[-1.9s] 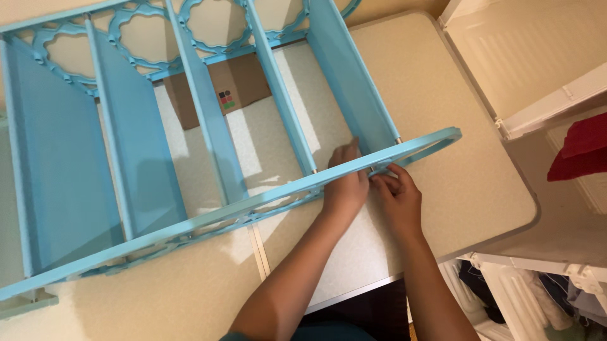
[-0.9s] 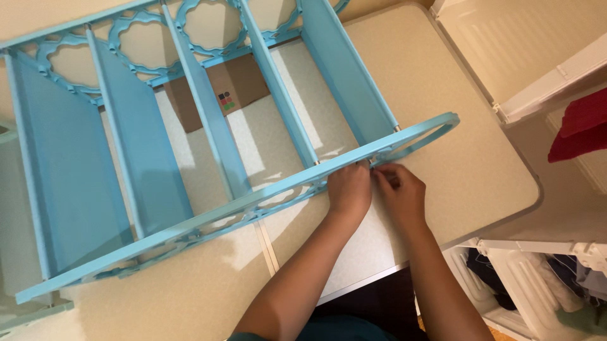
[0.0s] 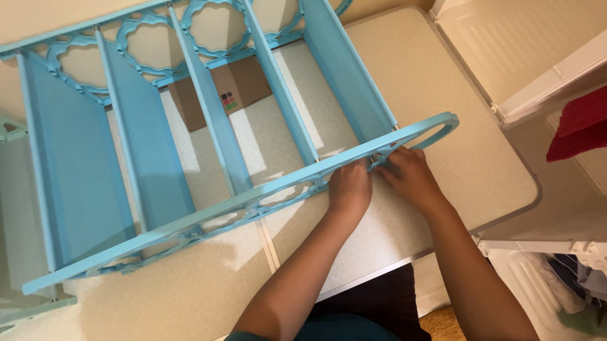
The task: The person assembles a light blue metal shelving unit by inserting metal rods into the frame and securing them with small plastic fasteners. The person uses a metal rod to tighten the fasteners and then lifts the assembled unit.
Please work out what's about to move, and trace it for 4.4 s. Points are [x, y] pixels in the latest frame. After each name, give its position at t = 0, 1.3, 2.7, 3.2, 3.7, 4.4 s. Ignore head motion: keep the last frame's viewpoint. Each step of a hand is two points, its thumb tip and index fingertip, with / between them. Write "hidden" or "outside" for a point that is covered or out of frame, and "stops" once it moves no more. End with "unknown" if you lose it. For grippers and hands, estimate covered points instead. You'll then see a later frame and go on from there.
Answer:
left hand: [368, 172]/[364, 161] [361, 178]/[367, 165] [364, 177]/[367, 174] stops

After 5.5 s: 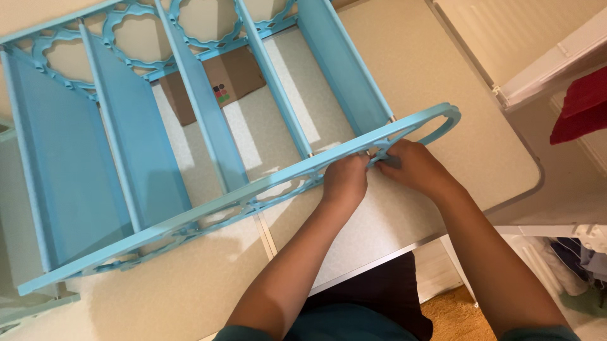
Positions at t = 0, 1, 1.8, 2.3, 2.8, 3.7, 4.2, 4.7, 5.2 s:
left hand: [364, 167]/[368, 163] [348, 206]/[357, 186] [307, 213]/[313, 197] [311, 218]/[316, 200] [312, 215]/[317, 199] [304, 193]/[304, 179] [305, 192]/[302, 179] [307, 193]/[304, 177] [264, 232]/[263, 219]
right hand: [380, 168]/[376, 158] [394, 170]/[403, 151] [419, 135]/[392, 137] [396, 118]/[383, 123] [394, 122]/[383, 124] [381, 161]/[387, 147] [381, 156]/[386, 142] [382, 161]/[394, 140] [402, 127]/[400, 116]

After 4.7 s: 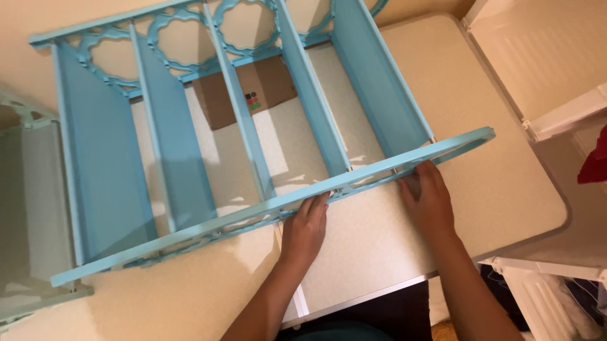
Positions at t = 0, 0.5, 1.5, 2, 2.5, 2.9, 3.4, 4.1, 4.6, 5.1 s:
light blue shelving unit: [243, 119] [238, 132] [234, 113] [236, 122] [227, 120] [226, 133] [230, 139] [231, 134] [227, 125] [239, 135]
left hand: [327, 207]/[326, 191] [289, 244]/[291, 232] [275, 214]/[268, 200] [275, 218]/[267, 203] [274, 214]/[265, 204] [273, 215]/[266, 204] [276, 218]/[267, 198] [233, 229]/[222, 216] [232, 226]/[220, 214] [238, 228]/[226, 214]
right hand: [403, 181]/[416, 162] [432, 153]/[432, 143] [406, 115]/[397, 118] [319, 171]/[317, 164] [309, 150]/[305, 146] [314, 142]/[307, 138] [313, 141]/[307, 138] [290, 162]/[286, 155] [243, 174]/[237, 167] [274, 186]/[271, 177]

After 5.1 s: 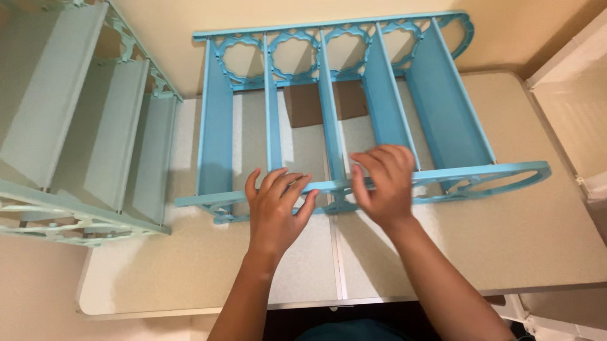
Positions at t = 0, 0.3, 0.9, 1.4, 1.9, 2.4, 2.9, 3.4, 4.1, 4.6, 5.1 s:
light blue shelving unit: [331, 123] [330, 119] [331, 112] [329, 118] [328, 119] [330, 120] [337, 123] [399, 141] outside outside outside
left hand: [315, 193]/[309, 179] [323, 180]/[316, 167] [340, 156]/[332, 148] [343, 233]/[344, 223] [330, 219]/[323, 204] [331, 220]/[323, 203] [313, 197]/[313, 170] [371, 207]/[365, 194] [523, 196]/[513, 180] [521, 177]/[502, 156] [567, 182]/[559, 163]
right hand: [356, 164]/[356, 157] [412, 146]/[410, 140] [412, 147]/[410, 137] [453, 206]/[474, 199] [434, 208]/[462, 190] [440, 208]/[453, 195] [456, 196]/[467, 185] [462, 211]/[475, 195] outside outside outside

